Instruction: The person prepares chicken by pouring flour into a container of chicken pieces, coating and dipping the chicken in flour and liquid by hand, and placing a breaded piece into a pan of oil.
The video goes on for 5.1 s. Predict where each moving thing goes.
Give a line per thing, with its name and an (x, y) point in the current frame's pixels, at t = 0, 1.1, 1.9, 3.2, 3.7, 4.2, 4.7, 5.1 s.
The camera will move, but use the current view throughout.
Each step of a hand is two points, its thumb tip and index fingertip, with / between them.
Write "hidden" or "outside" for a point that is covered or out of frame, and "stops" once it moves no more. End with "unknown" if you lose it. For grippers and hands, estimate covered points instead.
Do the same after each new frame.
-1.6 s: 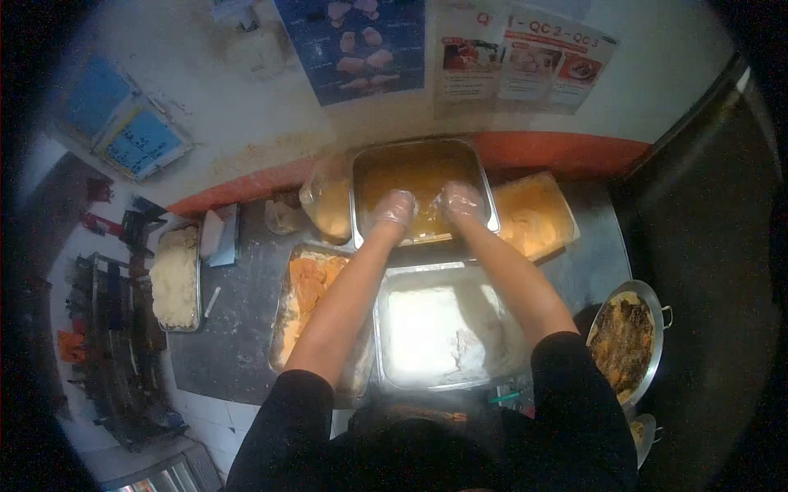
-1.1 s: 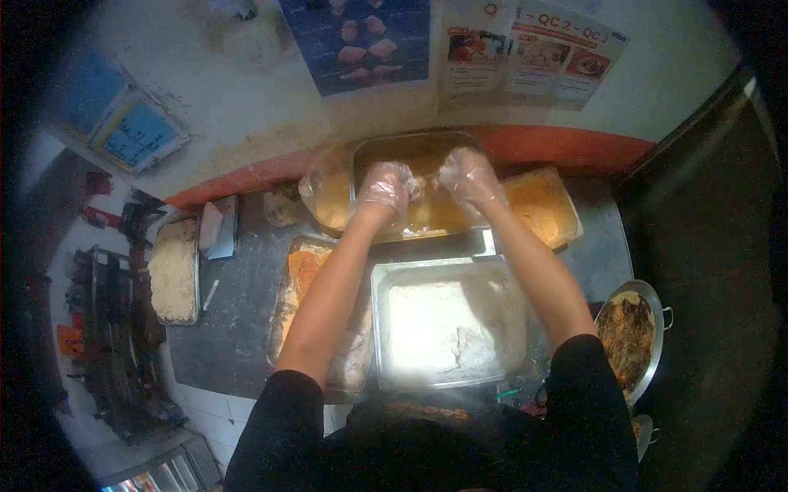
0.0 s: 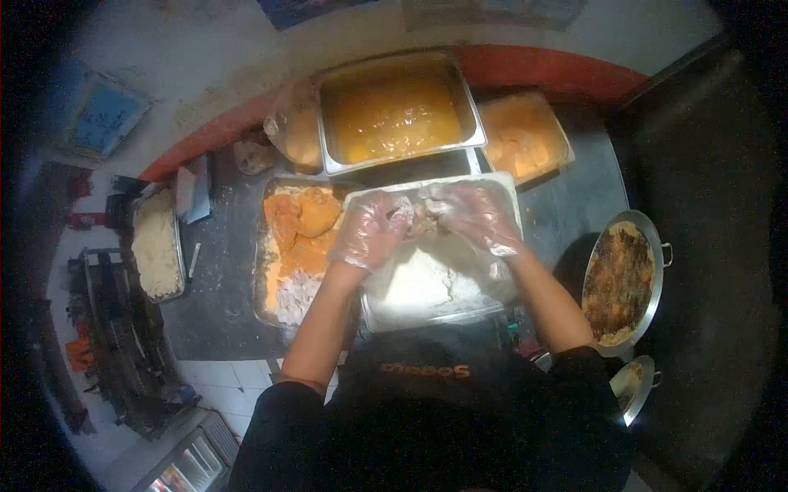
pink chicken piece: (406, 219) (393, 245) stops
pale chicken piece: (428, 215) (441, 229) stops
oblong chicken piece: hidden (480, 240) (444, 221) (415, 97) (432, 111) (477, 219) stops
lumpy chicken piece: hidden hidden hidden (388, 114) (383, 125) (403, 214) (414, 226) (414, 227)
small chicken piece: hidden hidden hidden hidden hidden hidden (450, 258) (431, 257)
left hand: (401, 216)/(401, 209) (455, 269)/(454, 269) (429, 242)/(422, 238) (373, 101)/(363, 102) (374, 129)/(358, 119) (402, 228)/(404, 212) (387, 246)/(393, 228) (393, 246)/(397, 228)
right hand: (445, 218)/(443, 188) (486, 251)/(490, 238) (442, 228)/(453, 223) (420, 105)/(424, 99) (447, 107)/(444, 109) (470, 241)/(467, 237) (461, 262)/(457, 245) (424, 266)/(426, 257)

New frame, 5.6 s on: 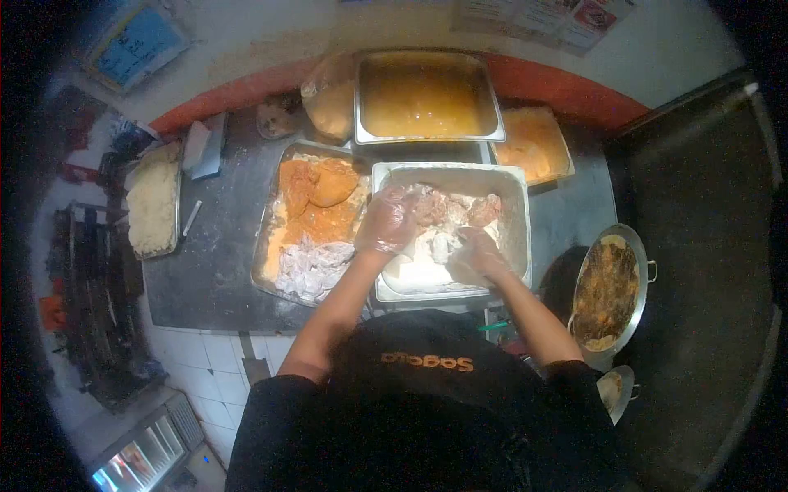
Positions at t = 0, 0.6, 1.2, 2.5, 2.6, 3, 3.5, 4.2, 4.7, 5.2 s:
small chicken piece: (448, 246) (448, 235) (454, 251) (426, 97) (430, 84) (462, 88) (451, 245) (441, 231) hidden hidden
left hand: (412, 213)/(417, 193) (411, 211)/(412, 193) (413, 206)/(413, 191) (400, 204)/(400, 184) (388, 196)/(381, 177) (387, 179)/(381, 170) (394, 208)/(393, 190) (416, 231)/(419, 231) (435, 236)/(438, 235) (428, 243)/(431, 246)
right hand: (458, 251)/(458, 231) (455, 246)/(456, 232) (468, 243)/(471, 225) (438, 96)/(442, 96) (439, 83)/(442, 83) (479, 83)/(476, 79) (480, 228)/(479, 222) (459, 222)/(439, 226) (434, 222)/(427, 223) (428, 234)/(424, 234)

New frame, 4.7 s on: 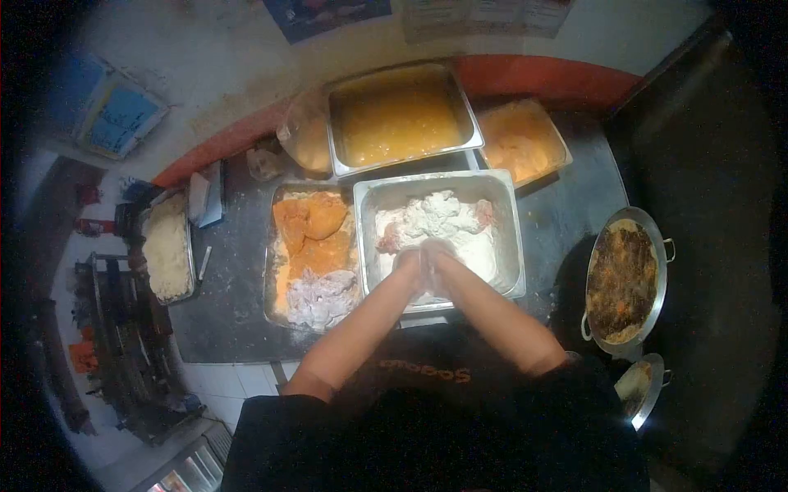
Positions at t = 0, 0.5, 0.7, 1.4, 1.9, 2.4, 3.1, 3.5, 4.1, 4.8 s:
left hand: (429, 254)/(433, 252) (422, 262)/(427, 264) (422, 260)/(429, 262) (420, 231)/(420, 222) (407, 214)/(412, 212) (411, 252)/(413, 255) (414, 237)/(416, 235) (411, 238)/(419, 242) (408, 219)/(414, 227) (400, 224)/(406, 229)
right hand: (419, 243)/(413, 245) (420, 254)/(417, 253) (414, 256)/(410, 256) (446, 219)/(455, 221) (450, 217)/(460, 207) (461, 251)/(463, 254) (447, 218)/(452, 211) (462, 227)/(457, 224) (465, 233)/(459, 221) (462, 217)/(458, 218)

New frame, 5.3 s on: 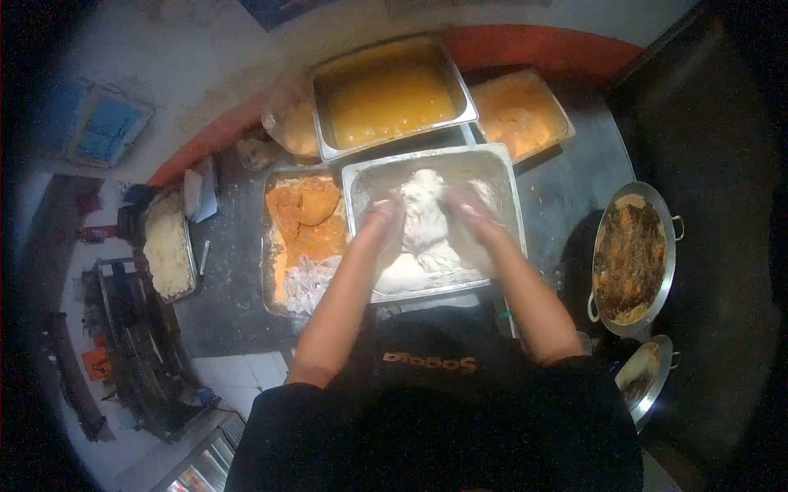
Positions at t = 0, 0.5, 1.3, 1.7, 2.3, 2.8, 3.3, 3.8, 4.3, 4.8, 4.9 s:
left hand: (397, 188)/(407, 196) (412, 205)/(425, 202) (410, 201)/(401, 193) (409, 197)/(396, 187) (403, 209)/(412, 211) (428, 224)/(416, 217) (419, 238)/(400, 217) (409, 219)/(408, 217) (407, 218)/(401, 210) (413, 202)/(415, 191) (416, 208)/(417, 196)
right hand: (448, 193)/(445, 189) (442, 206)/(437, 204) (441, 208)/(442, 190) (440, 207)/(444, 203) (414, 211)/(420, 196) (444, 206)/(451, 192) (434, 255)/(441, 250) (427, 218)/(428, 205) (442, 217)/(445, 204) (447, 200)/(450, 189) (447, 205)/(451, 190)

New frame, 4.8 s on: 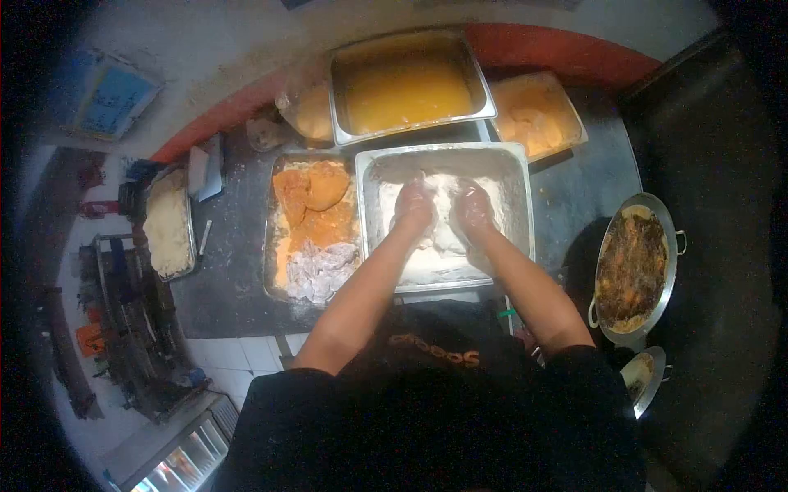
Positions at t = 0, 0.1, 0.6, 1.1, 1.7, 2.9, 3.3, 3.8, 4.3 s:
left hand: (423, 194)/(427, 183) (428, 200)/(429, 188) (428, 214)/(439, 216) (436, 217)/(448, 219) (428, 219)/(441, 221) (431, 236)/(426, 215) (406, 242)/(409, 236) (400, 246)/(400, 243) (424, 233)/(418, 211)
right hand: (458, 194)/(462, 183) (459, 199)/(464, 185) (448, 214)/(444, 219) (440, 196)/(459, 186) (447, 220)/(442, 224) (454, 214)/(457, 199) (457, 226)/(457, 206) (445, 209)/(447, 191) (456, 216)/(462, 197)

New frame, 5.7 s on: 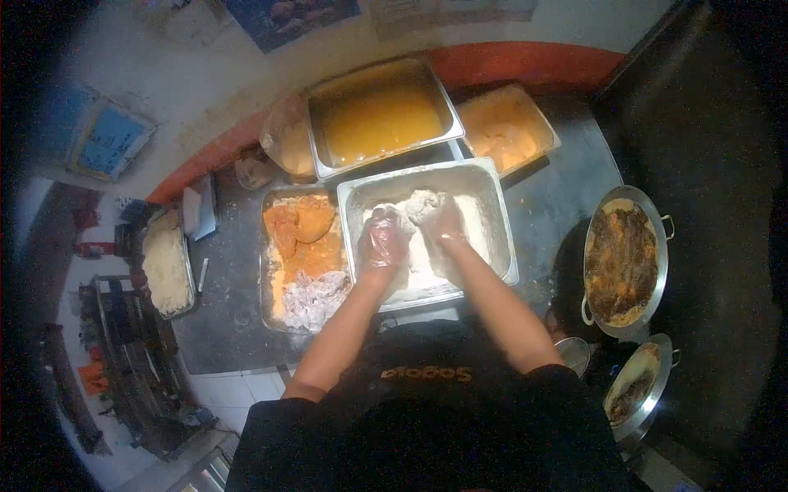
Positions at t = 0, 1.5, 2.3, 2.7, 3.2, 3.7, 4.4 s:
flour-coated chicken piece: (424, 205) (420, 217) (440, 208) (447, 222) (443, 233) (610, 332) (624, 364)
left hand: (402, 229)/(396, 218) (387, 223)/(383, 206) (404, 215)/(401, 206) (421, 218)/(413, 215) (417, 215)/(415, 208) (392, 231)/(390, 218) (465, 264)/(471, 246)
right hand: (422, 211)/(431, 198) (415, 215)/(412, 205) (424, 216)/(430, 200) (444, 215)/(447, 202) (446, 237)/(450, 219) (619, 341)/(628, 325) (632, 367)/(632, 365)

